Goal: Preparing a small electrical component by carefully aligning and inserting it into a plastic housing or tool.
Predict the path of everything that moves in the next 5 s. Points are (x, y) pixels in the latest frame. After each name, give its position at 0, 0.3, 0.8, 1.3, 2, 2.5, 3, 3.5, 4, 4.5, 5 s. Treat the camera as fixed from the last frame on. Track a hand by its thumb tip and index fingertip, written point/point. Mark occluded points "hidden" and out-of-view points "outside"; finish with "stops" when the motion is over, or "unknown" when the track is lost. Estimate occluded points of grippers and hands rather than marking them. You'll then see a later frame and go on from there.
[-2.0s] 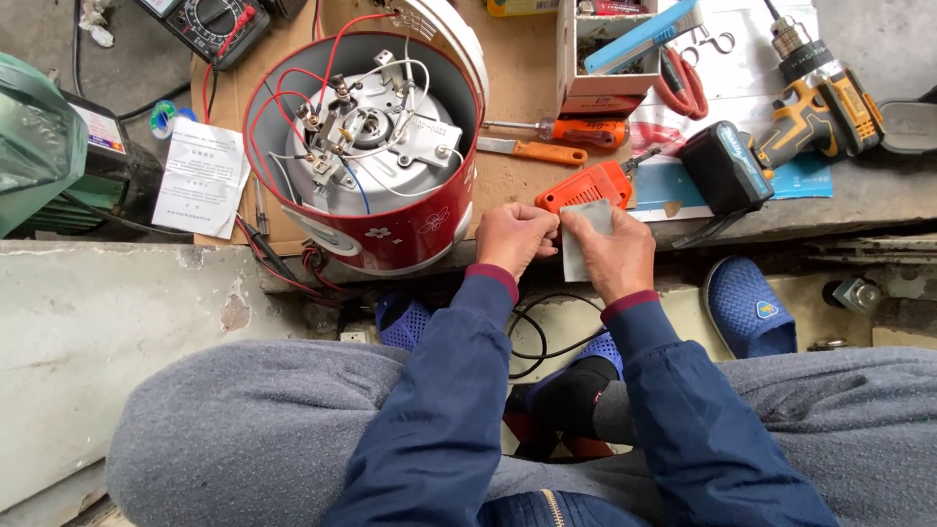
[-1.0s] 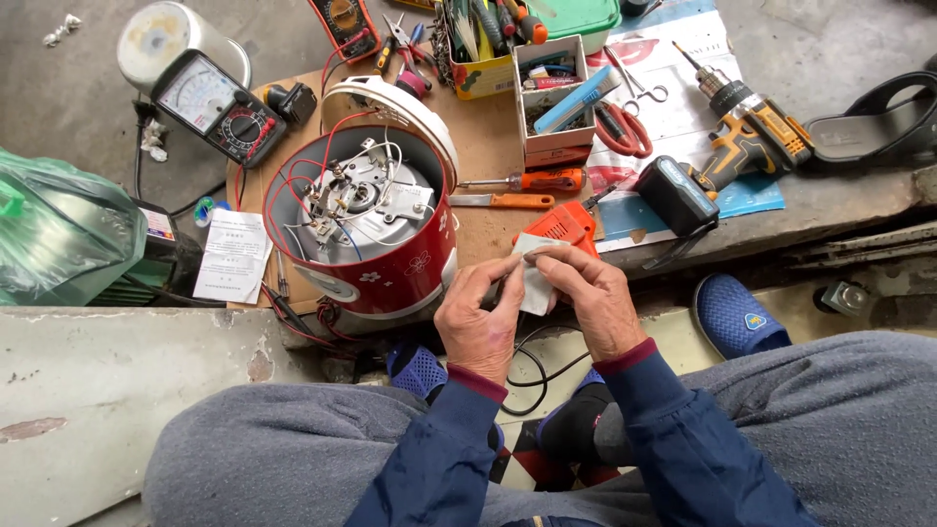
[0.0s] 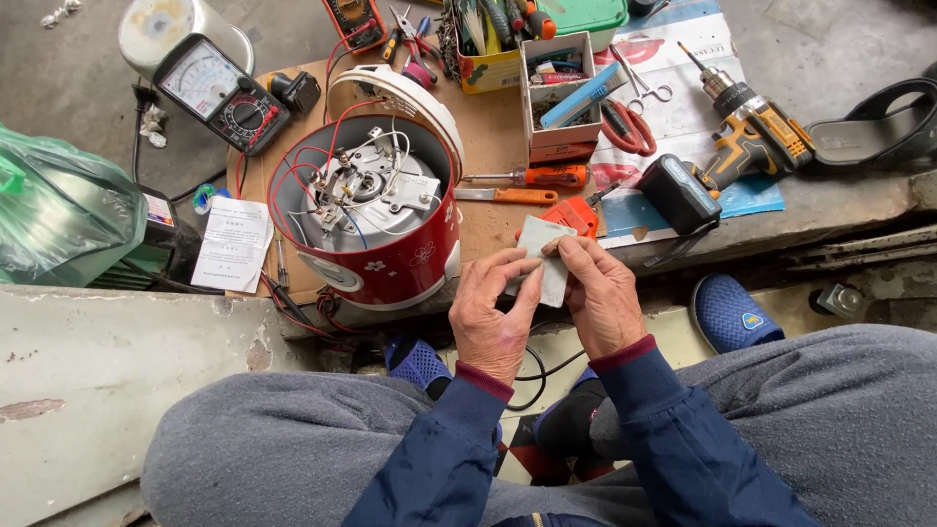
left hand: (542, 269)/(537, 264) (543, 268)/(536, 264) (536, 266)/(532, 257) (535, 264)/(528, 255) (539, 263)/(532, 255) (531, 268)/(529, 268) (522, 266)/(521, 260) (523, 266)/(523, 262) (518, 263)/(520, 262) (520, 260)/(519, 259) (531, 264)/(529, 258)

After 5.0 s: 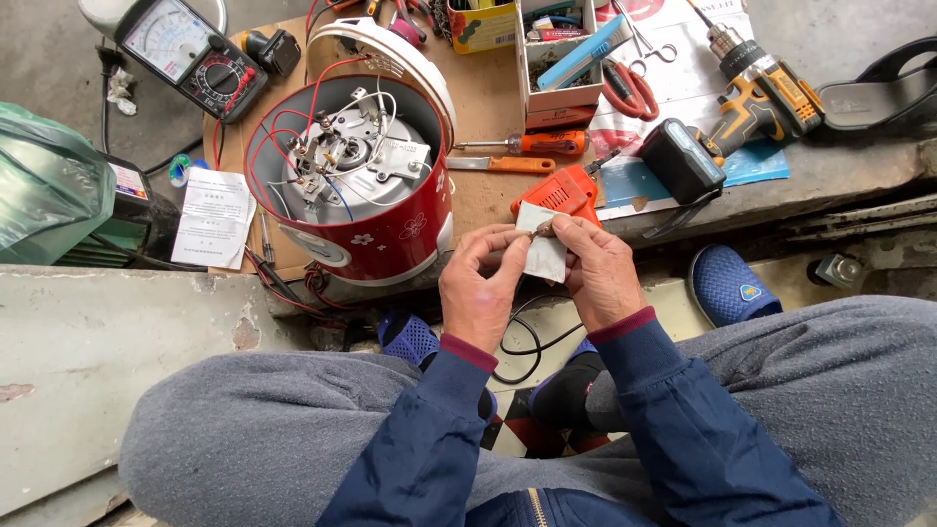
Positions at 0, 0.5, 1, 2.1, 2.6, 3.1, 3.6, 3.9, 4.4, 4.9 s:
grey sandpaper piece: (542, 243) (545, 236) (544, 236) (539, 247) (529, 250) (527, 254) (525, 251) (531, 234) (541, 225) (529, 235)
small metal contact strip: (542, 228) (549, 220) (550, 220) (541, 234) (532, 240) (531, 243) (531, 242) (568, 227) (588, 217) (605, 209)
left hand: (528, 245)/(526, 238) (531, 246)/(526, 237) (536, 246)/(535, 239) (527, 239)/(529, 244) (523, 252)/(515, 266) (521, 258)/(514, 271) (521, 251)/(516, 267) (523, 247)/(527, 253) (526, 242)/(506, 206) (511, 233)/(515, 218)
right hand: (560, 222)/(551, 225) (566, 222)/(552, 221) (567, 219)/(551, 219) (556, 224)/(549, 230) (546, 227)/(537, 235) (543, 232)/(535, 240) (542, 235)/(535, 239) (583, 220)/(586, 222) outside (619, 214)/(617, 207)

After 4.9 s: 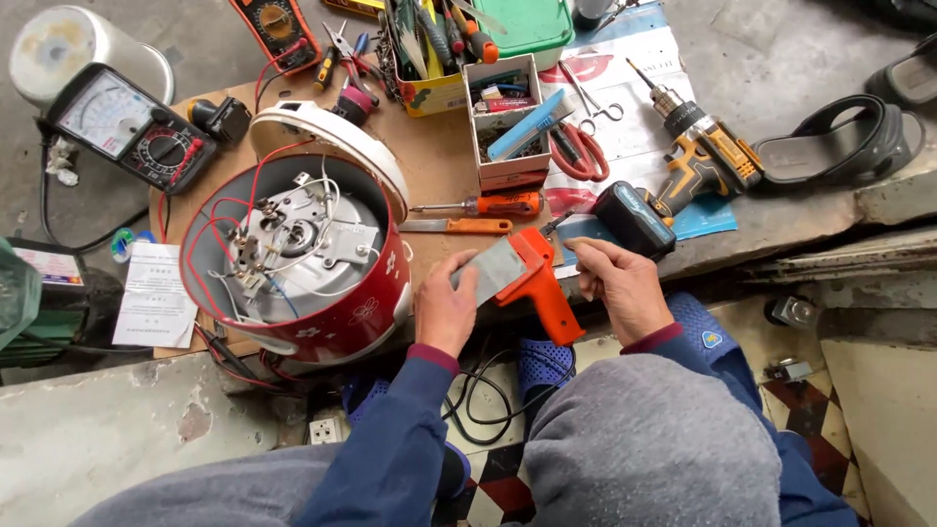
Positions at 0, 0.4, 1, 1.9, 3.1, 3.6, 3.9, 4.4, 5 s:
grey sandpaper piece: (490, 271) (510, 271) (519, 262) (507, 256) stops
small metal contact strip: (565, 243) (560, 246) (550, 252) (544, 256) stops
left hand: (471, 271)/(476, 254) (488, 262)/(503, 244) (502, 246)/(504, 222) (536, 287)/(538, 253) (534, 284)/(528, 264) stops
right hand: (578, 250)/(577, 240) (570, 259)/(570, 238) (563, 258)/(558, 250) (555, 260)/(556, 262) stops

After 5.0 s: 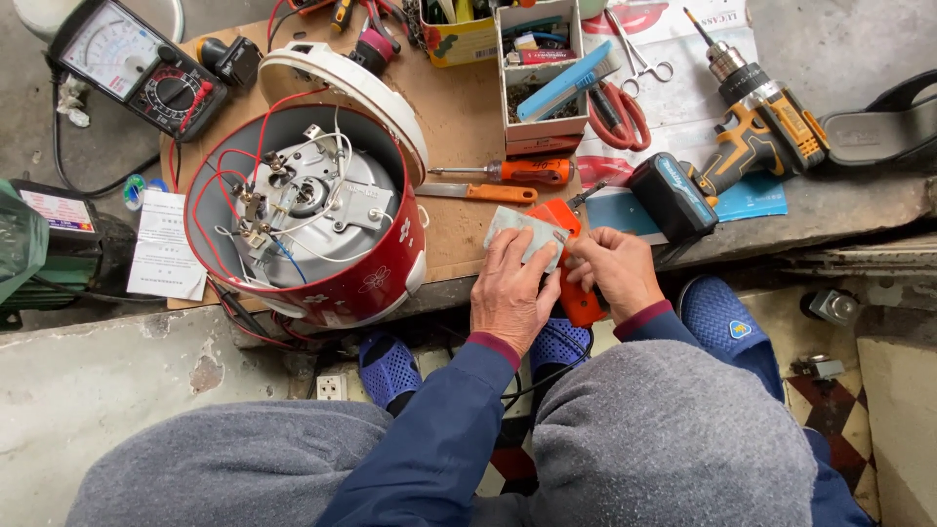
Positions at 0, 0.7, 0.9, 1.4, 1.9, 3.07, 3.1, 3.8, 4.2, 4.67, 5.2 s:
grey sandpaper piece: (527, 237) (526, 237) (526, 236) (527, 236) (526, 237) (535, 224) stops

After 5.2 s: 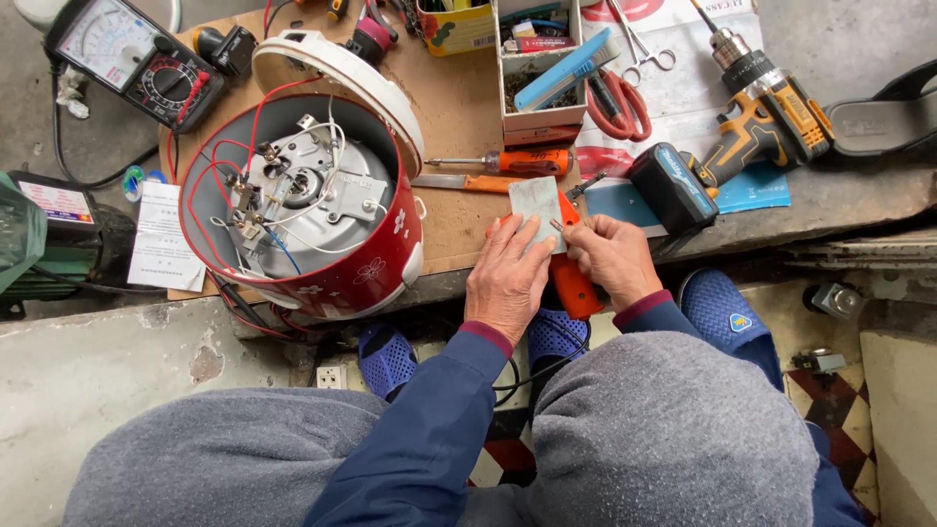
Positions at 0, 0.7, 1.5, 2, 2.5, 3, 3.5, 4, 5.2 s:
small metal contact strip: (558, 224) (559, 229) (559, 228) (557, 224) (558, 228) (583, 212) (583, 231) (580, 230) (572, 238)
right hand: (566, 234)/(572, 243) (570, 235)/(575, 245) (568, 235)/(575, 244) (568, 233)/(572, 240) (566, 236)/(574, 242) (595, 222)/(597, 223) (591, 235)/(599, 229) (590, 240)/(601, 237) (575, 245)/(584, 241)

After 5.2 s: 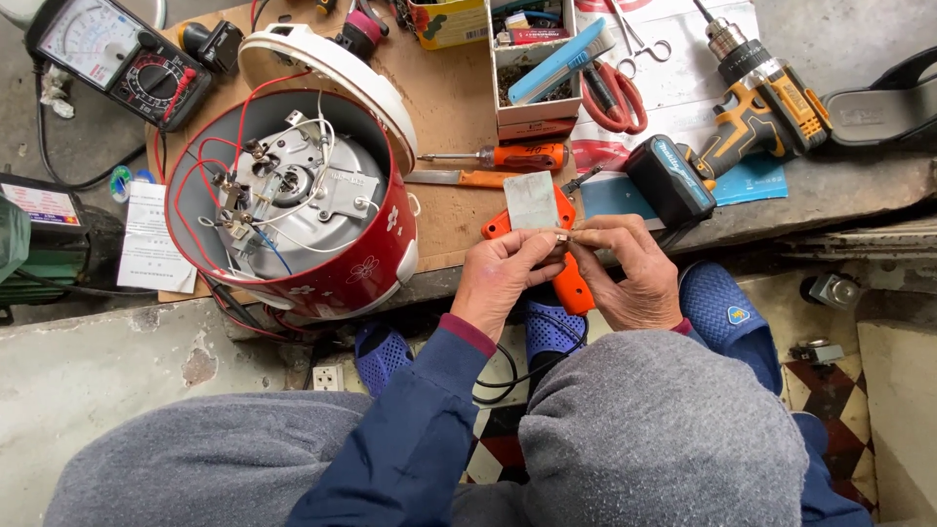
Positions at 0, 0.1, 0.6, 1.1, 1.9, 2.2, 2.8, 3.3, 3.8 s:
left hand: (554, 241)/(558, 236) (551, 242)/(555, 236) (550, 241)/(552, 241) (550, 243)/(554, 242) (548, 243)/(552, 242) (549, 243)/(554, 240) (551, 231)/(547, 226) (543, 236)/(541, 216) (533, 255)/(537, 250)
right hand: (567, 243)/(575, 239) (567, 244)/(575, 240) (564, 244)/(571, 240) (566, 244)/(574, 240) (564, 244)/(572, 240) (564, 244)/(570, 238) (567, 241)/(570, 239) (580, 222)/(580, 226) (561, 230)/(564, 234)

